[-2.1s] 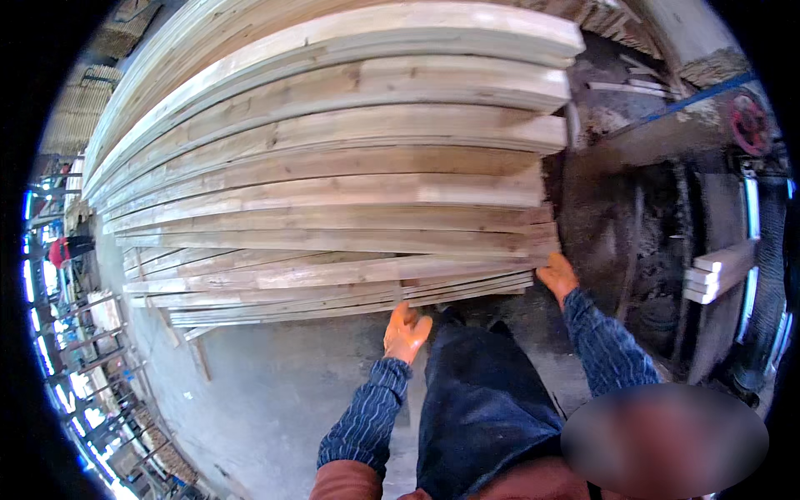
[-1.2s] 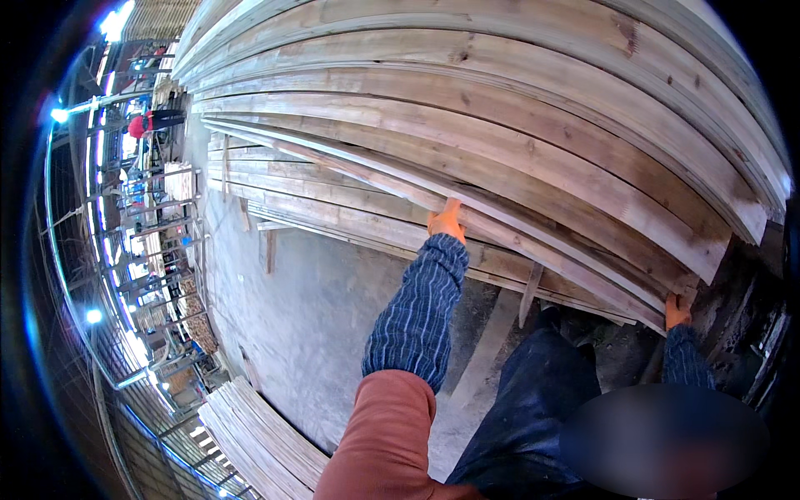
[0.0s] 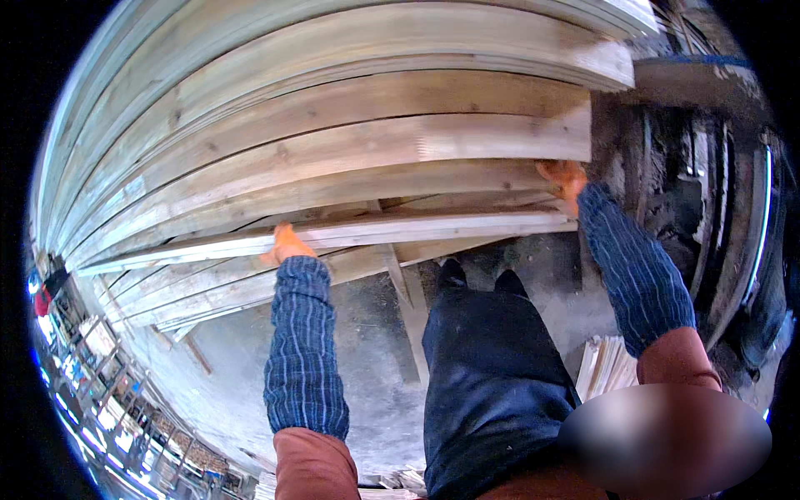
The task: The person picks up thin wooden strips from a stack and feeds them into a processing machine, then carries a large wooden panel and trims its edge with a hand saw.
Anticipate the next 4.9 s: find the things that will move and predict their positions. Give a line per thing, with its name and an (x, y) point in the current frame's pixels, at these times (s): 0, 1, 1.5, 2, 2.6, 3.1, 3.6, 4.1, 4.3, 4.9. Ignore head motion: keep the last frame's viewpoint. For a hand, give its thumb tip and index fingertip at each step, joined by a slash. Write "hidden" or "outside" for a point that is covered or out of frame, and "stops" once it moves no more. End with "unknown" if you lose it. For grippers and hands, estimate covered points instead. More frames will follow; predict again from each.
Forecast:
bundle of thin wooden strips: (319, 235) (276, 262) (276, 262) (282, 244) (291, 242) (267, 251) (238, 273) (315, 314) (419, 330) (676, 327)
single thin wooden strip: hidden hidden hidden hidden (270, 228) (624, 333) stops
left hand: (259, 231)/(267, 222) (298, 243)/(287, 267) (288, 242)/(289, 267) (303, 224)/(287, 263) (305, 225)/(286, 265) (302, 222)/(289, 253) (278, 295)/(244, 295) (264, 303)/(239, 260) (293, 317)/(275, 278) (480, 395)/(484, 363)
right hand: (539, 158)/(544, 149) (477, 226)/(463, 170) (495, 219)/(478, 166) (475, 234)/(468, 202) (448, 235)/(443, 198) (391, 267)/(360, 224) (410, 292)/(364, 243) (659, 331)/(660, 300) (660, 328)/(658, 290) (711, 302)/(742, 266)

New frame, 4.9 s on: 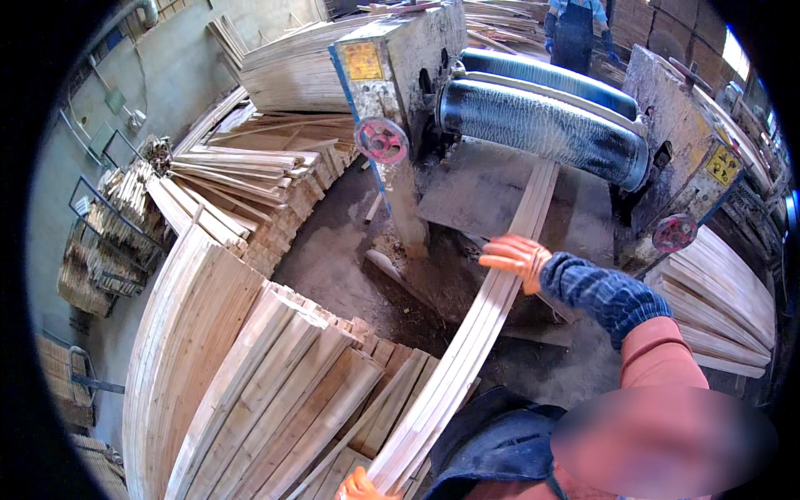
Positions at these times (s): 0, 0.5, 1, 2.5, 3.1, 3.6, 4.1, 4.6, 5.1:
bundle of thin wooden strips: (448, 377) (469, 365) (461, 344) (451, 375) (491, 339) (514, 235) (514, 235) hidden hidden
bundle of thin wooden strips: (319, 431) (319, 431) (319, 431) (319, 431) (319, 431) (319, 431) (331, 458) outside outside
left hand: (390, 486)/(361, 471) (477, 420)/(438, 401) (407, 487)/(368, 470) (428, 480)/(380, 465) (467, 455)/(422, 443) (371, 452)/(363, 443) (301, 453)/(313, 449) (343, 488)/(348, 483) (433, 487)/(438, 479)
right hand: (527, 283)/(482, 259) (503, 337)/(456, 346) (523, 250)/(487, 233) (499, 318)/(449, 325) (421, 343)/(397, 333) (364, 363)/(372, 335) (391, 348)/(396, 338) (407, 407)/(415, 405) outside/(364, 481)

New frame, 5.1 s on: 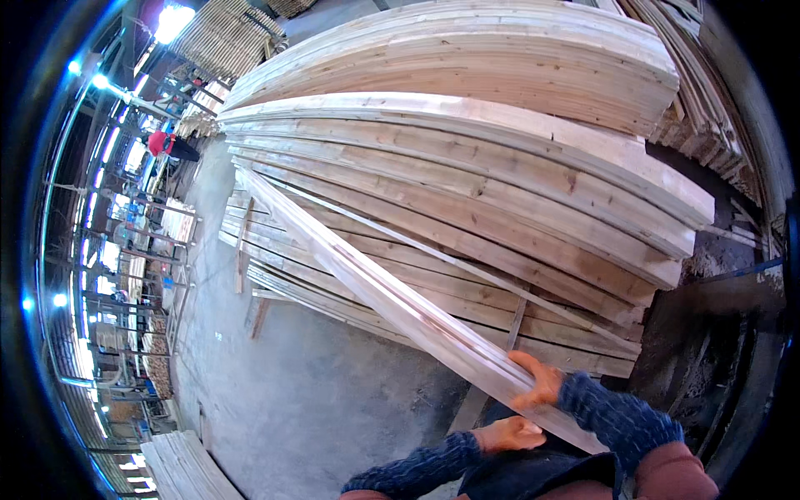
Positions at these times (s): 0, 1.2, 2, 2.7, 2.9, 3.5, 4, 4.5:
bundle of thin wooden strips: (400, 306) (661, 448) (682, 458) (653, 470) outside (648, 498) (660, 499) outside
left hand: (539, 444)/(541, 437) (513, 393)/(531, 374) (585, 448)/(617, 419) (593, 441)/(614, 402) (617, 452)/(651, 414) (583, 438)/(610, 392) (527, 428)/(548, 382) (631, 463)/(647, 429)
right hand: (515, 406)/(515, 354) (676, 459)/(701, 432) (678, 448)/(694, 419) (667, 440)/(678, 414) (662, 446)/(670, 419) (687, 438)/(698, 409) (703, 439)/(720, 401) (697, 388)/(699, 358)

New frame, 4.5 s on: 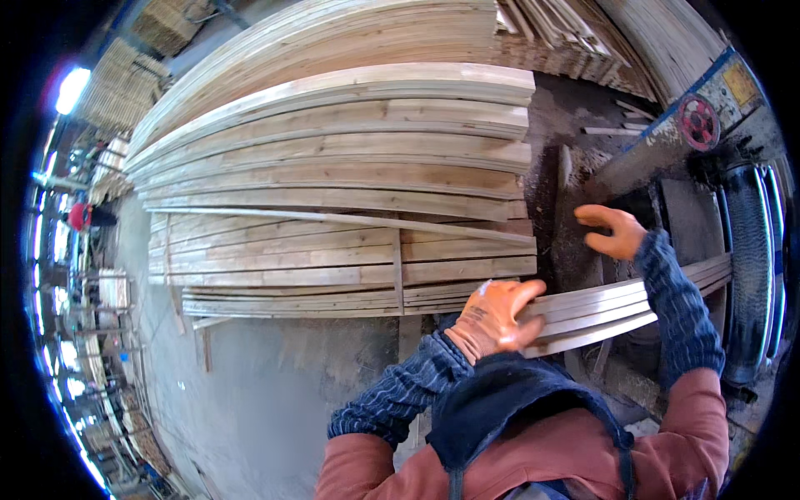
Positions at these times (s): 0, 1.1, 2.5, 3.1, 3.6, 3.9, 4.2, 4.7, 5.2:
bundle of thin wooden strips: (331, 199) (342, 210) (314, 244) (484, 297) (586, 289) (612, 308) (616, 308) (582, 321) (520, 319)
left hand: (538, 327)/(539, 286) (373, 253)/(353, 262) (329, 278)/(339, 234) (358, 297)/(368, 261) (479, 315)/(491, 263) (534, 335)/(546, 285) (448, 338)/(444, 291) (485, 347)/(483, 297) (521, 331)/(513, 276)
right hand: (592, 239)/(582, 211) (533, 228)/(529, 228) (526, 330)/(516, 278) (587, 334)/(578, 285) (620, 309)/(623, 269) (612, 315)/(607, 272) (643, 313)/(639, 271) (614, 318)/(611, 285) (627, 314)/(615, 271)

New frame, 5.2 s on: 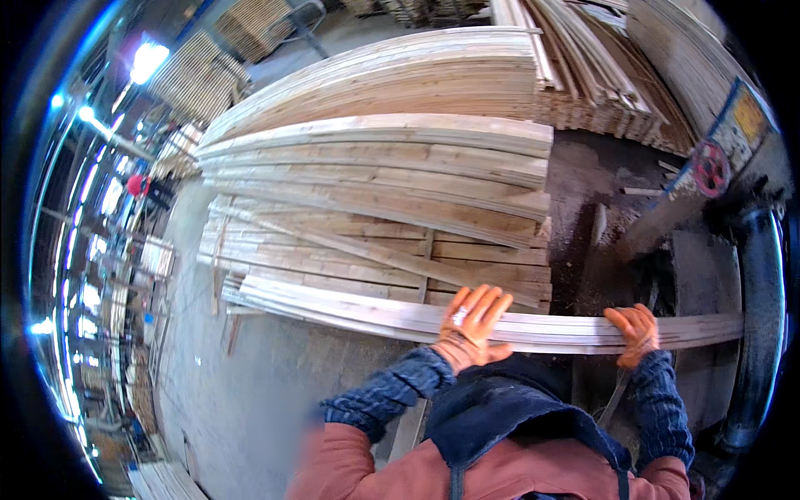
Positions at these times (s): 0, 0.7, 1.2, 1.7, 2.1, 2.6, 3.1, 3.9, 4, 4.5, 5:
bundle of thin wooden strips: (500, 331) (526, 332) (560, 332) (665, 269) (665, 269) (665, 269) hidden hidden hidden hidden hidden
bundle of thin wooden strips: (375, 126) (375, 126) (375, 126) (375, 126) (396, 132) (392, 135) (389, 160) (322, 231) (333, 238) (428, 293) (501, 328)
left hand: (506, 349)/(503, 296) (492, 352)/(501, 301) (442, 347)/(448, 302) (483, 314)/(484, 285) (406, 345)/(403, 333) (391, 304)/(396, 299) (368, 141)/(387, 150) (410, 274)/(433, 280) (356, 255)/(382, 255) (328, 250)/(354, 241) (313, 274)/(316, 257)
right hand: (621, 357)/(610, 311) (600, 348)/(587, 306) (654, 344)/(655, 302) (560, 265)/(562, 240) (549, 181)/(573, 152) (579, 163)/(574, 155) (558, 217)/(568, 193) (406, 255)/(386, 247) (422, 271)/(410, 256) (538, 341)/(522, 289) (577, 348)/(565, 301)

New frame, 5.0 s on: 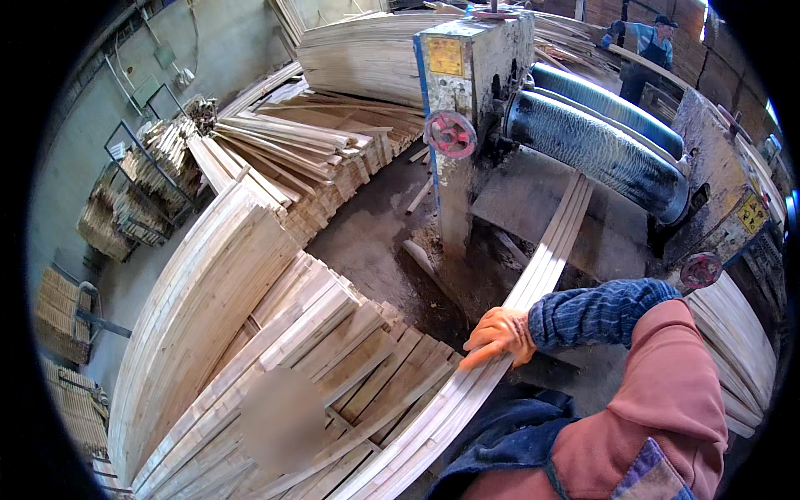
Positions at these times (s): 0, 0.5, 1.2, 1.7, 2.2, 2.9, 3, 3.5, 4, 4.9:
bundle of thin wooden strips: (450, 406) (486, 374) (404, 478) (418, 459) (423, 427) (469, 392) (473, 381) (522, 317) (540, 245) (540, 245)
bundle of thin wooden strips: (252, 434) (252, 434) (252, 434) (252, 434) (252, 434) (252, 434) (252, 434) (252, 434) (262, 410) (275, 426)
left hand: outside (379, 493)/(375, 470) (408, 494)/(368, 477) (465, 437)/(427, 411) (407, 487)/(360, 469) (455, 461)/(411, 437) (444, 470)/(401, 447) (490, 396)/(457, 367) (343, 426)/(344, 418) (260, 420)/(272, 406)
right hand: (507, 367)/(460, 367) (526, 339)/(479, 338) (527, 324)/(486, 315) (524, 339)/(478, 335) (526, 320)/(476, 316) (507, 372)/(459, 377) (517, 355)/(469, 355) (495, 301)/(472, 284) (372, 303)/(380, 284) (384, 295)/(393, 296)

